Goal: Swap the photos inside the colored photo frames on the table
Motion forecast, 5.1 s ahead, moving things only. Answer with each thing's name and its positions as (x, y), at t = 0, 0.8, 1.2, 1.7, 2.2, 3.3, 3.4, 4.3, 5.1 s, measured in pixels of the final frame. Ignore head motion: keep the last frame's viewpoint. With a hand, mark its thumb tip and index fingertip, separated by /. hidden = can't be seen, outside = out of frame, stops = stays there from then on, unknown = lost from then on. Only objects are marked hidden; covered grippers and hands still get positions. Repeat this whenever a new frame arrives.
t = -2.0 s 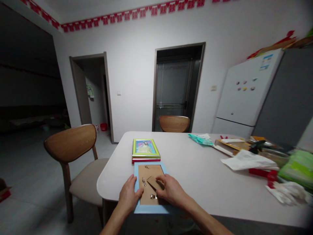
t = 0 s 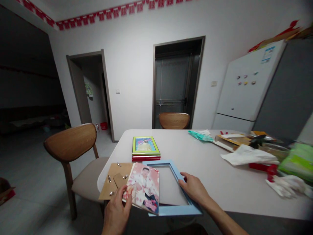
light blue photo frame: (169, 187) (164, 185) (165, 190) (164, 185) (160, 185) (161, 183) (161, 183) (157, 183) (154, 183)
brown backing board with stand: (117, 182) (117, 182) (117, 182) (117, 182) (117, 182) (119, 179) (120, 179) (157, 182) (154, 182)
pink portrait photo: (144, 187) (142, 181) (148, 171) (169, 181) (160, 180) (161, 181) (161, 181) hidden hidden
left hand: (129, 194)/(129, 188) (138, 198)/(145, 185) (139, 176)/(142, 172) (155, 208)/(152, 188) (155, 215)/(160, 199) (109, 196)/(111, 184) (111, 194)/(112, 183) (157, 209)/(156, 193) (154, 213)/(152, 193)
right hand: (181, 179)/(179, 173) (177, 177)/(175, 171) (160, 174)/(156, 174) (177, 170)/(170, 167) (169, 168)/(165, 163) (124, 198)/(125, 184) (127, 193)/(125, 180) (170, 194)/(165, 189) (163, 201)/(156, 197)

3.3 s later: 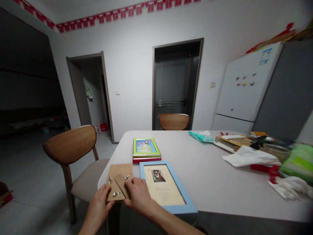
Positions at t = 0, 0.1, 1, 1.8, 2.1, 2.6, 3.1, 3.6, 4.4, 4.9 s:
light blue photo frame: (163, 186) (163, 186) (159, 186) (156, 186) (156, 186) (156, 186) (157, 187) (155, 186) (155, 188) (155, 189)
brown backing board with stand: (120, 182) (121, 182) (159, 185) (156, 185) (156, 185) (156, 185) (156, 185) (155, 185) (154, 188) (155, 188)
left hand: (109, 200)/(111, 188) (111, 198)/(113, 187) (159, 213)/(158, 197) (156, 218)/(153, 196) (156, 217)/(153, 194) (156, 217)/(153, 194) (156, 217)/(154, 197) (155, 218)/(153, 195) (155, 220)/(153, 196) (155, 224)/(152, 197)
right hand: (125, 202)/(126, 187) (128, 197)/(126, 183) (172, 198)/(166, 193) (165, 205)/(158, 200) (165, 184)/(160, 183) (169, 180)/(167, 183) (167, 179)/(167, 185) (161, 178)/(155, 176) (149, 177)/(146, 180) (150, 166)/(151, 169)

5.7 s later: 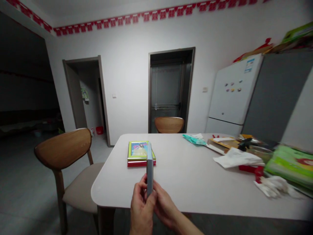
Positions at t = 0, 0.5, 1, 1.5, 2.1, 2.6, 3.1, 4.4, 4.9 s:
light blue photo frame: (150, 168) (186, 172) (190, 175) stops
pink portrait photo: hidden (186, 171) (190, 174) stops
lime green photo frame: (140, 151) (140, 151) (140, 151) (140, 149) (140, 164) (150, 190) (148, 193) (147, 191) (145, 191)
photo of woman in yellow dress: (140, 150) (140, 150) (140, 150) (140, 148) (141, 163) hidden hidden hidden hidden
left hand: (155, 191)/(152, 187) (179, 190)/(172, 174) (178, 192)/(173, 179) (140, 170)/(136, 164) (134, 168)/(134, 165) (162, 221)/(170, 205) (165, 225)/(174, 216) (132, 198)/(129, 183) (130, 198)/(130, 183)
right hand: (153, 181)/(148, 178) (198, 171)/(197, 164) unknown

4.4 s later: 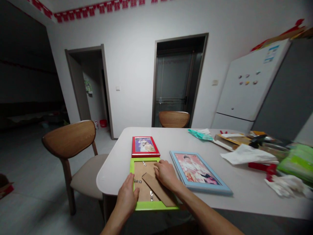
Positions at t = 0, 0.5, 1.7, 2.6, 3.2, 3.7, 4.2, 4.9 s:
lime green photo frame: (151, 183) (149, 182) (150, 183) (155, 187) (156, 183) (155, 175) (157, 181) (157, 183)
photo of woman in yellow dress: hidden hidden hidden hidden (155, 181) (153, 171) (130, 177) (134, 182)
brown backing board with stand: (151, 181) (147, 182) (146, 182) (142, 171) (118, 180) (111, 181) stops
left hand: (136, 188)/(133, 175) (135, 188)/(134, 175) (134, 189)/(134, 175) (134, 171)/(133, 164) (107, 179)/(105, 170) (162, 192)/(159, 173) (121, 183)/(119, 171) (126, 200)/(126, 186)
right hand: (156, 168)/(156, 168) (144, 163)/(144, 165) (154, 199)/(150, 198) (150, 177)/(147, 170) (169, 178)/(166, 169) (166, 167)/(167, 153) (172, 174)/(169, 164) (170, 178)/(168, 175)

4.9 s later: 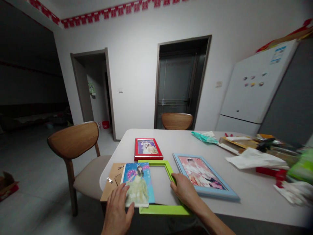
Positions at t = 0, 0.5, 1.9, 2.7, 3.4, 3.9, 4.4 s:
photo of woman in yellow dress: (137, 184) (137, 183) (165, 179) (157, 182) (160, 176) (160, 176) hidden
brown backing board with stand: (115, 181) (115, 181) (115, 181) (115, 181) (120, 179) (139, 180) (161, 183)
left hand: (129, 202)/(129, 188) (129, 208)/(139, 190) (143, 187)/(139, 177) (152, 209)/(151, 194) (113, 197)/(116, 187) (140, 199)/(144, 189) (159, 217)/(157, 201)
right hand: (173, 181)/(171, 178) (173, 182)/(171, 178) (171, 168)/(166, 163) (162, 171)/(161, 164) (123, 197)/(126, 184) (156, 191)/(150, 184) (168, 194)/(163, 189)

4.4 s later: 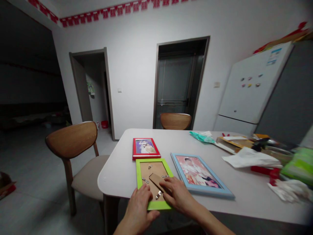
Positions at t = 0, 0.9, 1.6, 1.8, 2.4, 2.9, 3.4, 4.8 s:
lime green photo frame: (156, 182) (153, 183) (153, 183) (152, 182) (152, 184) (154, 186) (155, 189) (198, 169)
brown backing board with stand: (156, 181) (153, 181) (153, 181) (151, 181) (150, 182) (153, 185) (154, 188) hidden
left hand: (156, 216)/(154, 200) (148, 211)/(148, 190) (148, 212)/(147, 193) (148, 213)/(147, 191) (147, 215)/(147, 192) (148, 221)/(147, 196) (160, 226)/(157, 200) (189, 186)/(184, 175)
right hand: (164, 193)/(160, 188) (164, 185)/(160, 178) (163, 180)/(161, 180) (152, 183)/(149, 182) (145, 182)/(142, 180) (148, 166)/(149, 167) (151, 162)/(151, 166) (204, 158)/(202, 156)

